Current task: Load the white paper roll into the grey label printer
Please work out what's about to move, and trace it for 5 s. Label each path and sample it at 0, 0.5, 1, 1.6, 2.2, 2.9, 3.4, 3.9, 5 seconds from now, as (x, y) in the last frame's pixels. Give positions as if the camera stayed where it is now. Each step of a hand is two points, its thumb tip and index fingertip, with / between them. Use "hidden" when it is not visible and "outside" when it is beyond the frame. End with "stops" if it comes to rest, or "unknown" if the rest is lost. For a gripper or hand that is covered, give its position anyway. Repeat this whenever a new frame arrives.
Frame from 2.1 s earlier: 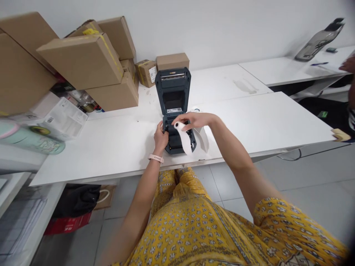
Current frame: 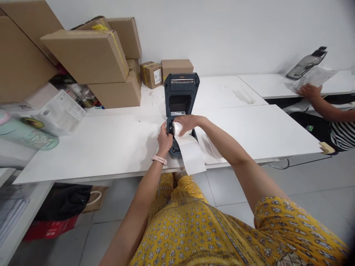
grey label printer: (180, 112) (180, 116) (180, 116) (180, 117) (181, 116) (181, 117) (185, 127) (183, 132) (184, 134)
left hand: (171, 136)/(166, 122) (171, 136)/(166, 122) (170, 136)/(166, 123) (171, 135)/(166, 123) (177, 142)/(169, 131) (180, 145)/(169, 134) (182, 153)/(169, 138) (184, 156)/(168, 138) (177, 155)/(165, 144)
right hand: (180, 137)/(173, 125) (179, 132)/(175, 127) (182, 148)/(177, 141) (183, 152)/(177, 145) (183, 154)/(178, 145) (195, 54)/(187, 66) (197, 114)/(186, 104) (188, 154)/(183, 142) (195, 154)/(185, 144)

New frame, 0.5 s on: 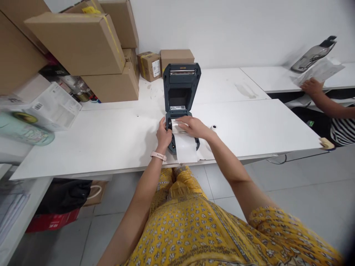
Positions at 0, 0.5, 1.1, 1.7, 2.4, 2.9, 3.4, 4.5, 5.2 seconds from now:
grey label printer: (180, 110) (180, 111) (180, 111) (181, 111) (180, 111) (184, 121) (183, 127) stops
left hand: (170, 131)/(165, 117) (170, 131)/(165, 117) (170, 130)/(165, 118) (176, 138)/(168, 126) (179, 140)/(168, 129) (182, 149)/(168, 134) (183, 152)/(167, 133) (176, 150)/(165, 140) (185, 164)/(183, 165)
right hand: (178, 127)/(174, 122) (182, 144)/(177, 136) (182, 147)/(176, 140) (182, 150)/(177, 141) (197, 40)/(187, 55) (198, 108)/(186, 97) (188, 149)/(183, 137) (194, 150)/(184, 139) (196, 139)/(184, 134)

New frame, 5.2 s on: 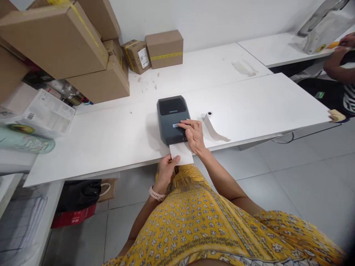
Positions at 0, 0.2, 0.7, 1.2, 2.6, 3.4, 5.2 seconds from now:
grey label printer: (174, 120) (174, 119) (175, 120) (175, 119) (170, 99) (171, 103) (171, 102)
small white paper roll: (209, 116) (209, 116) (209, 116) (209, 116) (209, 116) (209, 116) (176, 126)
large white paper roll: hidden hidden hidden hidden (174, 119) (194, 104) (192, 109)
left hand: (181, 156)/(179, 156) (169, 152)/(170, 154) (166, 137)/(159, 128) (164, 138)/(157, 126) (164, 125)/(152, 110) (163, 125)/(152, 112) (164, 125)/(155, 112)
right hand: (187, 129)/(176, 125) (178, 129)/(175, 127) (190, 131)/(185, 121) (194, 128)/(189, 116) (171, 126)/(163, 114) (194, 111)/(188, 95) (173, 128)/(167, 127)

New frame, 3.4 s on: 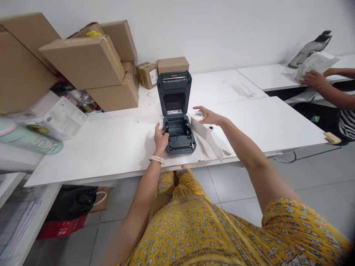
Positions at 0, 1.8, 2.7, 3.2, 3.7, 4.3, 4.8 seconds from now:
small white paper roll: (210, 129) (179, 137) (176, 135) stops
left hand: (168, 135)/(159, 123) (168, 135)/(161, 123) (170, 133)/(162, 124) (171, 133)/(163, 124) (172, 132)/(165, 125) stops
right hand: (197, 124)/(192, 110) (177, 138)/(171, 138) (179, 150)/(172, 146) (181, 155)/(173, 149) (183, 159)/(175, 150) (182, 153)/(176, 152) (183, 157)/(178, 154)

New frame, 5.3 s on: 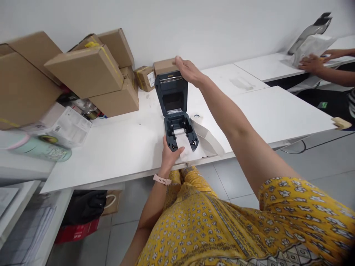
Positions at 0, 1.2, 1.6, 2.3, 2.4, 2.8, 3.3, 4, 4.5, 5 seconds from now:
grey label printer: (176, 115) (180, 128) (181, 130) (179, 129) (179, 129) (180, 128) (177, 116) (177, 116) (179, 123) (176, 114)
small white paper roll: (179, 132) (179, 132) (179, 132) (179, 132) (179, 132) (179, 132) (179, 132) (179, 132) (191, 115) (183, 98)
left hand: (184, 147)/(165, 135) (175, 140)/(166, 135) (184, 151)/(190, 161) (178, 159)/(179, 163) (168, 155)/(169, 157) (169, 143)/(165, 133) (175, 129)/(165, 118) (168, 134)/(159, 121) stops
right hand: (175, 55)/(169, 66) (193, 144)/(182, 138) (197, 141)/(183, 140) (181, 137)/(179, 136) (180, 137)/(179, 137) (196, 139)/(193, 126) (181, 87)/(187, 65) (180, 132)/(174, 132) (193, 122)/(179, 108) (185, 105)/(176, 97)

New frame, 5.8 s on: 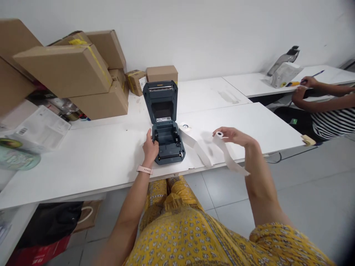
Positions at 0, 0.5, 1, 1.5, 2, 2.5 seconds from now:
small white paper roll: (219, 137) (196, 135) hidden hidden hidden (192, 139)
large white paper roll: (185, 130) (185, 130) (185, 128) (164, 130) (165, 138) (163, 137)
right hand: (219, 139)/(214, 135) (198, 141)/(194, 130) (187, 134)/(182, 123) (166, 137)/(162, 125) (160, 142)/(157, 132) (165, 158)/(162, 149)

